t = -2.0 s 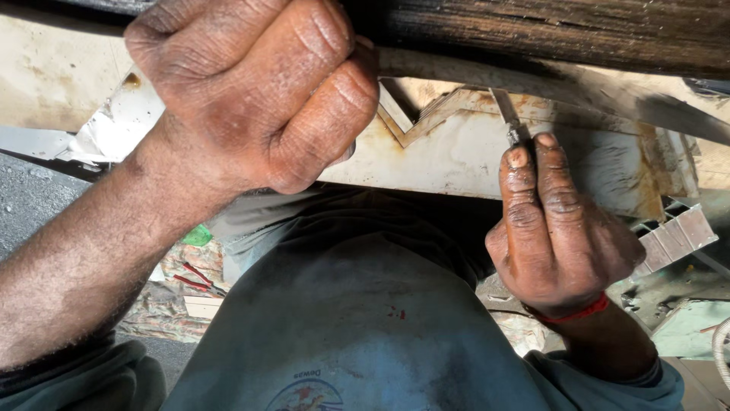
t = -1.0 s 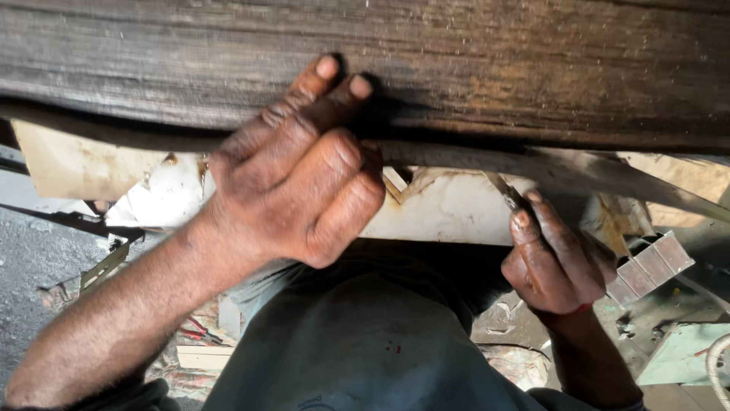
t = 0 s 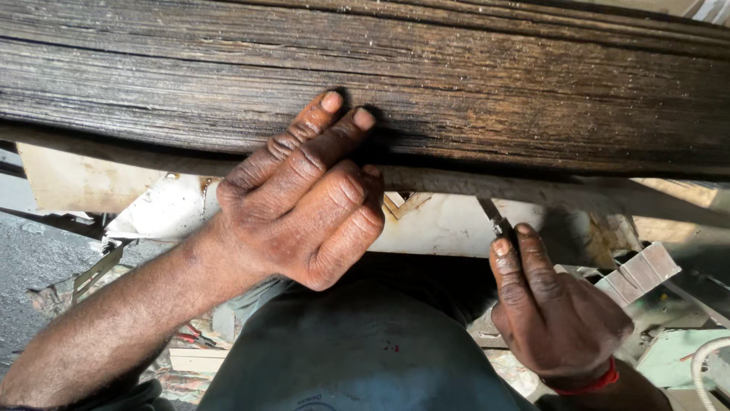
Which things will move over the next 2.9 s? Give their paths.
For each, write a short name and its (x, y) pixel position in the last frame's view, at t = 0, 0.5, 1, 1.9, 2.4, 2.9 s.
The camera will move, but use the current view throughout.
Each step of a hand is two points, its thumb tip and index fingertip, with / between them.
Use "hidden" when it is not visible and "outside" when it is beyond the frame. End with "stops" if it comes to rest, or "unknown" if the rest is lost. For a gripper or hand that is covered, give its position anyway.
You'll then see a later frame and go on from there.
thin metal blade tool: (501, 225) (536, 223) hidden hidden hidden hidden
grey steel lamination strip: (411, 179) (404, 169) (407, 135) (371, 144) (373, 153) (379, 148)
left hand: (357, 161)/(359, 181) (366, 142)/(368, 163) (343, 149)/(358, 139) (235, 147)/(173, 143) (243, 143)/(183, 153) (272, 136)/(265, 167)
right hand: (511, 256)/(501, 239) (557, 262)/(564, 251) (683, 182)/(694, 181) (558, 163)/(536, 168) (554, 160)/(538, 167) (546, 170)/(530, 165)

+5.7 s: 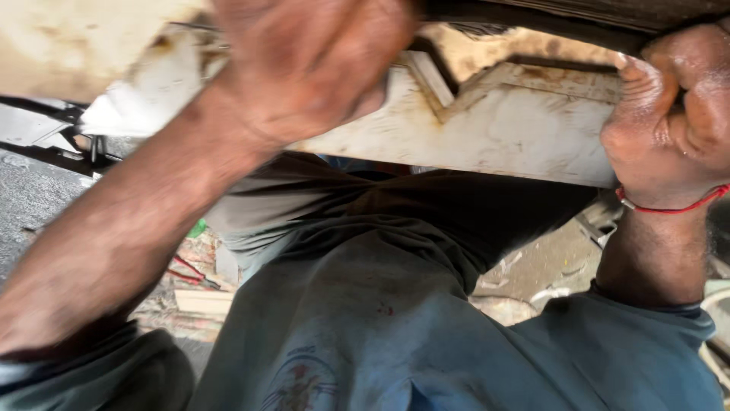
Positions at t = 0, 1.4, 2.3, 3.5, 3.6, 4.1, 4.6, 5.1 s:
left hand: (337, 29)/(384, 7) outside outside outside outside outside outside (226, 15)/outside
right hand: (654, 61)/(654, 67) (648, 58)/(659, 39) (640, 72)/(625, 74) (659, 58)/(649, 42) (661, 50)/(645, 35) (579, 115)/(627, 94) outside outside

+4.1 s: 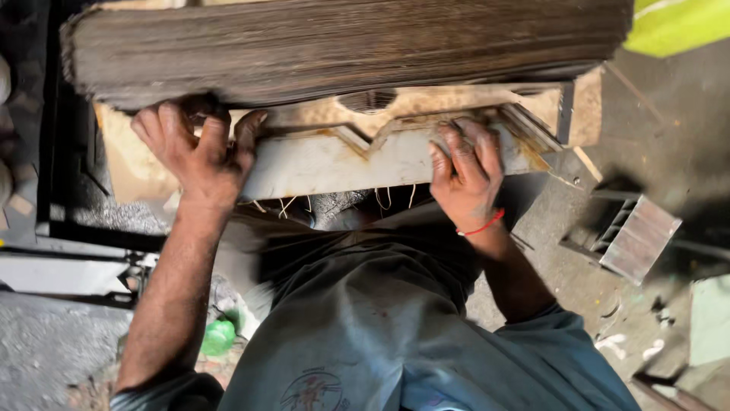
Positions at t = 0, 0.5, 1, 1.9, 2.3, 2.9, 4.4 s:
pale notched steel lamination strip: (370, 172) (370, 172) (370, 172) (370, 172) (367, 165) (378, 142) (421, 118)
left hand: (258, 111)/(229, 116) (244, 120)/(216, 90) (243, 134)/(221, 96) (320, 117)/(307, 32) (352, 168)/(349, 112) (271, 165)/(281, 145) (446, 104)/(474, 71)
right hand: (442, 134)/(451, 115) (526, 58)/(551, 53) (522, 69)/(539, 72) (439, 108)/(458, 108) (385, 189)/(386, 136) (506, 152)/(512, 140) (548, 105)/(569, 98)

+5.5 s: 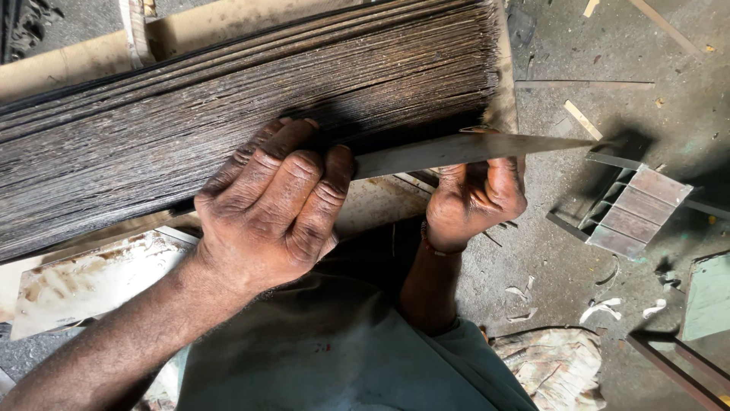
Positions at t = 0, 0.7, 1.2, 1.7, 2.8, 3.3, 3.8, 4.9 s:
pale notched steel lamination strip: (217, 203) (185, 212) (191, 201) (203, 207) (155, 204) (206, 196) (107, 221) (178, 217)
left hand: (321, 206)/(340, 150) (327, 195)/(346, 150) (345, 187)/(351, 156) (347, 177)/(359, 148) (133, 228)/(119, 218) (115, 234)/(95, 239) (95, 221)/(84, 224) (83, 213)/(95, 218)
right hand: (447, 140)/(478, 129) (456, 147)/(486, 132) (477, 205)/(512, 139) (468, 176)/(495, 125) unknown

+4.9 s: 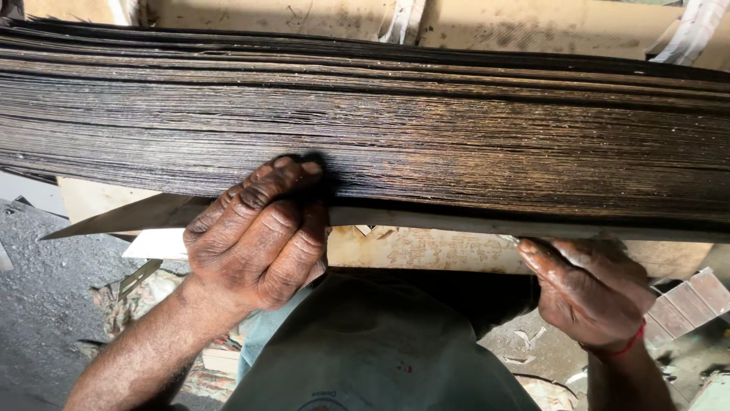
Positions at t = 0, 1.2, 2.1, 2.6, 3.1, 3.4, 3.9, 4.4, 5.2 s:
thin metal blade tool: (516, 241) (451, 234) hidden hidden hidden hidden hidden hidden hidden
pale notched steel lamination strip: (371, 217) (362, 214) (363, 201) (372, 172) (368, 179) (375, 184) hidden hidden hidden
left hand: (303, 192)/(317, 203) (309, 190)/(321, 203) (333, 187)/(327, 197) (312, 228)/(311, 206) (292, 214)/(281, 217) (295, 201)/(279, 213) (293, 185)/(293, 192) (295, 200)/(298, 185) (311, 189)/(317, 190)
right hand: (533, 258)/(538, 252) (472, 260)/(458, 245) unknown

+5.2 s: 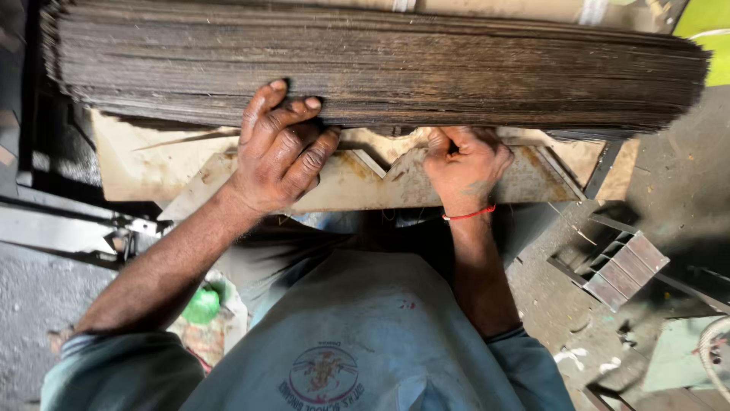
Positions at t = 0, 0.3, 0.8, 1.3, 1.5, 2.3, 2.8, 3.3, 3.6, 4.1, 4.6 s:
rust-speckled notched steel lamination strip: (383, 193) (383, 193) (383, 193) (383, 193) (385, 188) (382, 213) (348, 191) (236, 219) (242, 217) (326, 217) (326, 171)
left hand: (327, 141)/(335, 136) (322, 131)/(336, 119) (335, 123)/(340, 115) (355, 171)/(367, 136) (351, 210)/(373, 155) (352, 224)/(376, 168) (263, 218)/(270, 187) (136, 181)/(49, 156) (123, 192)/(34, 167) (177, 247)/(141, 230) (195, 183)/(183, 177)
right hand: (435, 125)/(438, 117) (414, 134)/(421, 116) (406, 118)/(409, 108) (418, 199)/(398, 149) (418, 200)/(397, 151) (427, 221)/(410, 178) (449, 232)/(430, 184) (421, 270)/(401, 227) (424, 263)/(402, 222) (410, 207)/(385, 170) (465, 164)/(439, 135)

